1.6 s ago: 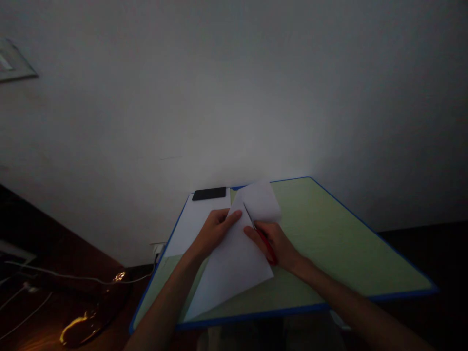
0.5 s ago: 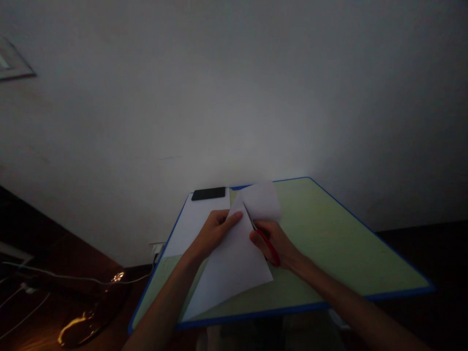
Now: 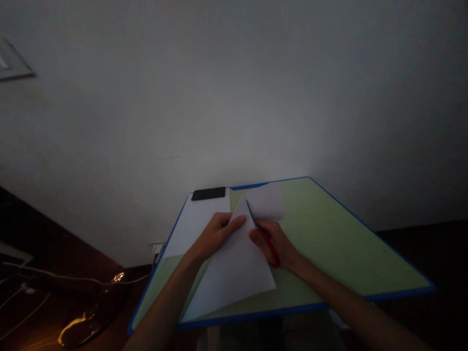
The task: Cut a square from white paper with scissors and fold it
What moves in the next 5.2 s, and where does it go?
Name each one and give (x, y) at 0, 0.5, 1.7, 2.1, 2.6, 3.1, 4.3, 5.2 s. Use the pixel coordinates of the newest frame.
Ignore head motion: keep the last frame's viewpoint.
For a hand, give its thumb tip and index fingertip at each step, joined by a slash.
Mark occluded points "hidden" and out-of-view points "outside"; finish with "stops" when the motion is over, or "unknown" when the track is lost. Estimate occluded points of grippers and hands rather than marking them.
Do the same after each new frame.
left hand: (246, 219)/(243, 234) (246, 215)/(245, 224) (246, 215)/(245, 226) (246, 214)/(244, 228) (244, 213)/(242, 228) (245, 213)/(242, 229) (248, 212)/(246, 222) (253, 205)/(250, 212)
right hand: (247, 235)/(249, 240) (245, 236)/(254, 243) (243, 235)/(254, 243) (242, 238)/(256, 244) (241, 238)/(256, 244) (247, 239)/(252, 243) (248, 232)/(256, 238) (250, 225)/(254, 235)

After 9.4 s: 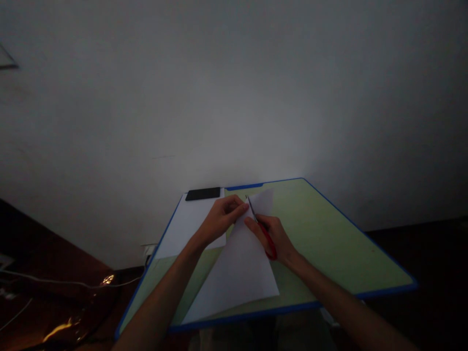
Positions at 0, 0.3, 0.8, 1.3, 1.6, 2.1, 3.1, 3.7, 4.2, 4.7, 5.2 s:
white paper sheet: (237, 271) (236, 271) (236, 272) (235, 268) (234, 262) (231, 258) (224, 249) (224, 250) (225, 253) (228, 256) (231, 225)
red-handled scissors: (262, 228) (262, 228) (261, 228) (266, 220) (270, 215) (274, 211) (297, 199) (305, 193) (277, 194) (266, 200) (269, 199)
white paper strip: (263, 205) (263, 204) (263, 205) (289, 273) (289, 273) (289, 273) (295, 200) (304, 196) stops
left hand: (249, 206)/(243, 215) (249, 206)/(243, 215) (249, 206)/(243, 215) (243, 203)/(239, 211) (238, 200)/(236, 206) (235, 199)/(234, 204) (223, 197)/(224, 200) (224, 197)/(224, 201) (227, 197)/(227, 201) (229, 197)/(230, 201) (221, 195)/(220, 196)
right hand: (246, 223)/(252, 234) (246, 223)/(252, 234) (245, 225)/(252, 235) (255, 212)/(257, 224) (261, 208)/(257, 214) (260, 212)/(262, 211) (294, 203)/(296, 201) (302, 194)/(302, 193) (279, 200)/(278, 198) (265, 200)/(265, 202) (247, 219)/(248, 221)

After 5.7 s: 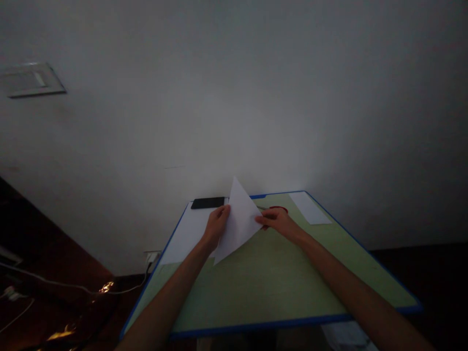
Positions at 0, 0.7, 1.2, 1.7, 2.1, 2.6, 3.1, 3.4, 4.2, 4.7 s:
white paper sheet: (237, 223) (245, 215) (246, 213) (250, 220) (251, 219) (254, 216) (252, 213) (254, 213) (260, 200) (239, 216)
left hand: (231, 206)/(233, 210) (249, 222)/(228, 197) (235, 210)/(239, 209) (236, 212)/(239, 215) (236, 211)/(237, 215) (231, 207)/(231, 215) (229, 206)/(230, 213) (230, 207)/(230, 212) (233, 214)/(231, 214) (221, 204)/(229, 204)
right hand: (256, 220)/(255, 222) (260, 209)/(270, 218) (262, 211)/(263, 208) (264, 213)/(263, 209) (264, 212)/(264, 207) (270, 206)/(268, 203) (273, 201)/(269, 203) (269, 208)/(268, 201) (270, 205)/(271, 201) (264, 221)/(252, 206)

